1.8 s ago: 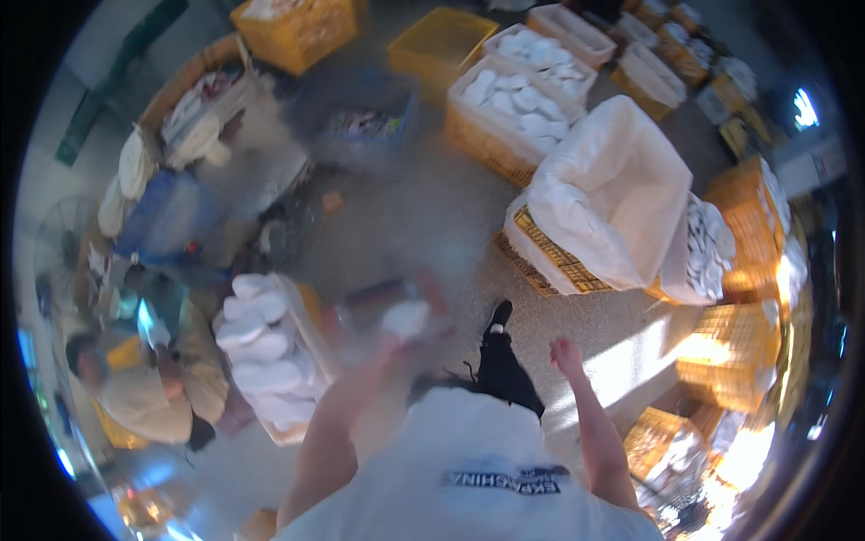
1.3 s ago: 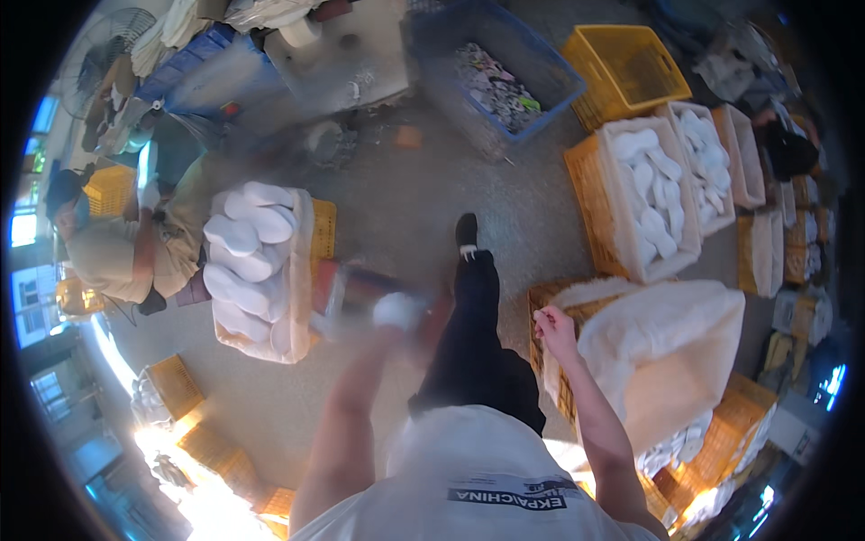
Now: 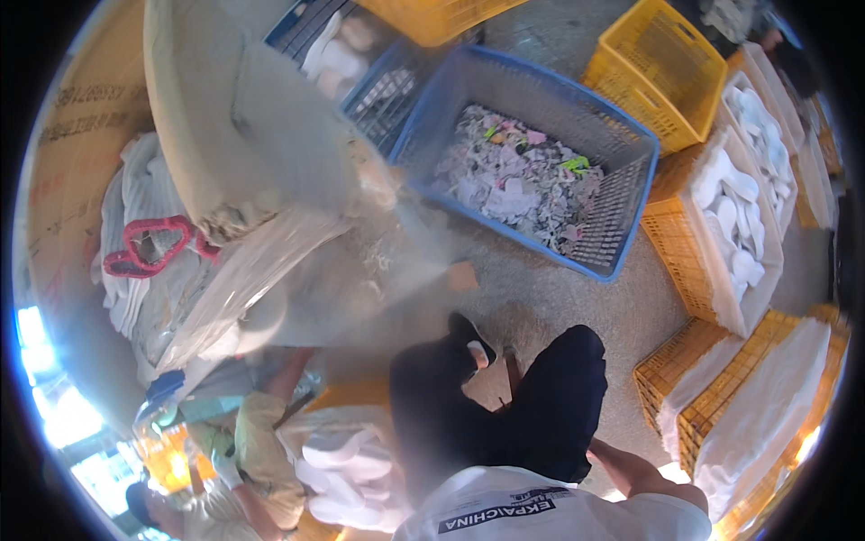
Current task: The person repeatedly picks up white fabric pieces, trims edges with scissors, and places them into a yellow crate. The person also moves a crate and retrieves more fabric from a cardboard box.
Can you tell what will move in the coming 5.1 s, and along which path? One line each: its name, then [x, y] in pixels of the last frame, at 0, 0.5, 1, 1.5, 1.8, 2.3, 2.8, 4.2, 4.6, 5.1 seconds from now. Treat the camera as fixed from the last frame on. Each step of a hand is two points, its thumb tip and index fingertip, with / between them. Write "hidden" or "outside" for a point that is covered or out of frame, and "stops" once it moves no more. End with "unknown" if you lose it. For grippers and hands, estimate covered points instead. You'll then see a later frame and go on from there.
empty cloth-lined yellow crate: [750, 406] [750, 406] [755, 416] [692, 440] [653, 397] [637, 369] stops
yellow crate of pale pink shoe soles: [439, 16] [439, 16] [439, 16] [439, 16] [439, 16] [439, 16] [439, 16] [439, 16] outside outside
left hand: [352, 386]/[350, 388] [347, 334]/[342, 335] [353, 358]/[345, 356] [406, 404]/[400, 406] [400, 443]/[390, 449] [376, 445]/[383, 449] [346, 380]/[339, 367] [430, 376]/[428, 371] [412, 344]/[411, 343] [410, 336]/[410, 338]
right hand: [570, 425]/[566, 427] [605, 391]/[609, 390] [760, 442]/[757, 450] [612, 430]/[627, 432] [548, 371]/[554, 367] [559, 356]/[563, 349] [392, 363]/[394, 360] [535, 318]/[540, 325] outside outside

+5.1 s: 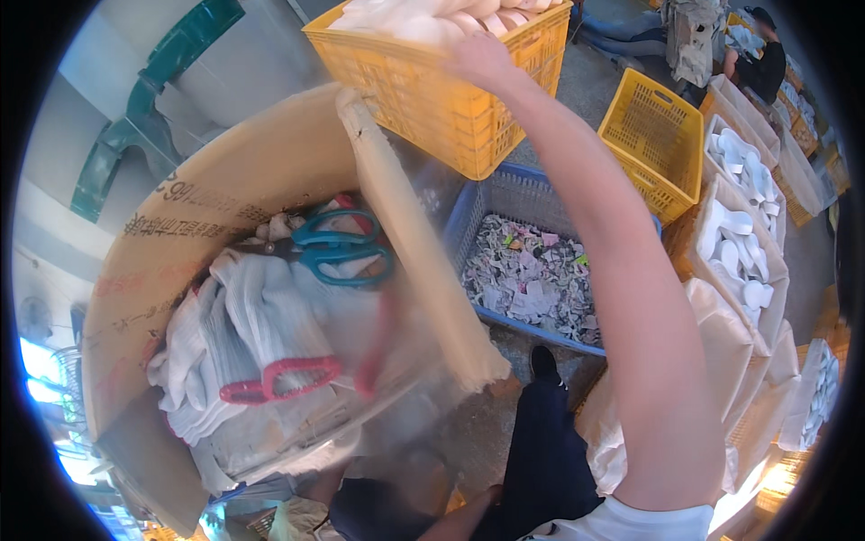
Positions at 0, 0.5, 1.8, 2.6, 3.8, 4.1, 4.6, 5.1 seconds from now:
yellow crate of pale pink shoe soles: [443, 74] [533, 139] [581, 195] [582, 238] [604, 262] stops
left hand: [457, 439]/[456, 441] [500, 410]/[495, 402] [552, 273]/[544, 270] [530, 335]/[529, 326] [487, 463]/[494, 449] [560, 441]/[559, 419] [293, 439]/[295, 441] [307, 445]/[307, 448]
right hand: [448, 67]/[459, 57] [550, 192]/[573, 195] [699, 260]/[694, 253] [620, 332]/[623, 324] [686, 267]/[717, 218] [663, 258]/[696, 227] [596, 432]/[599, 402] [551, 437]/[536, 408]

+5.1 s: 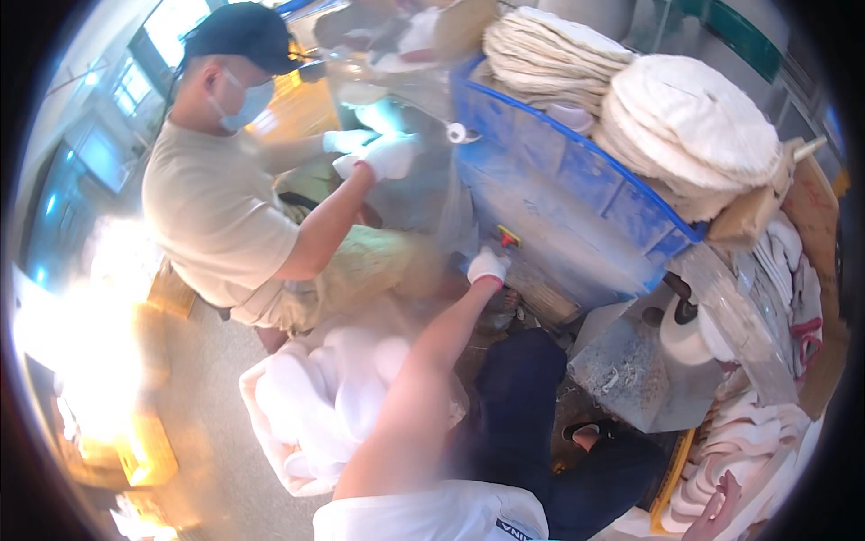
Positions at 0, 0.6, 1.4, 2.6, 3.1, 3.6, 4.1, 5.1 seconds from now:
small white glue bottle: hidden hidden [592, 395] [648, 420] [626, 369] [651, 419] [668, 391] [691, 386]
left hand: [502, 259]/[489, 256] [563, 363]/[571, 353] [591, 388]/[594, 377] [655, 444]/[651, 433] [634, 398]/[643, 379] [652, 403]/[660, 388] [664, 306]/[693, 323] [673, 318]/[693, 317]
right hand: [727, 480]/[737, 462] [793, 246]/[791, 234] [746, 198]/[742, 201] [784, 227]/[781, 225] [748, 356]/[746, 347] [631, 426]/[645, 410] [656, 402]/[665, 396] [683, 385]/[692, 391]

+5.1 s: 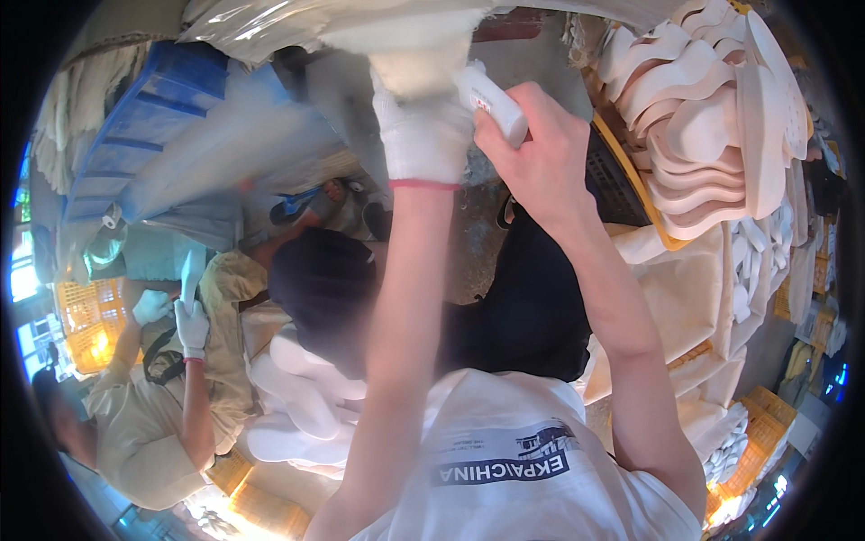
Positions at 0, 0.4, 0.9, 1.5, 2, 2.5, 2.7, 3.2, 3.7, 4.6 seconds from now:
small white glue bottle: [493, 103] [502, 109] [452, 116] [487, 108] [478, 120] [461, 114] [497, 108] [491, 111] [508, 106] [462, 114]
right hand: [480, 114]/[502, 107] [498, 127]/[500, 120] [441, 130]/[459, 117] [473, 118]/[496, 112] [466, 135]/[488, 121] [448, 126]/[471, 115] [481, 117]/[505, 111] [477, 119]/[500, 110] [490, 116]/[513, 108] [451, 125]/[474, 113]

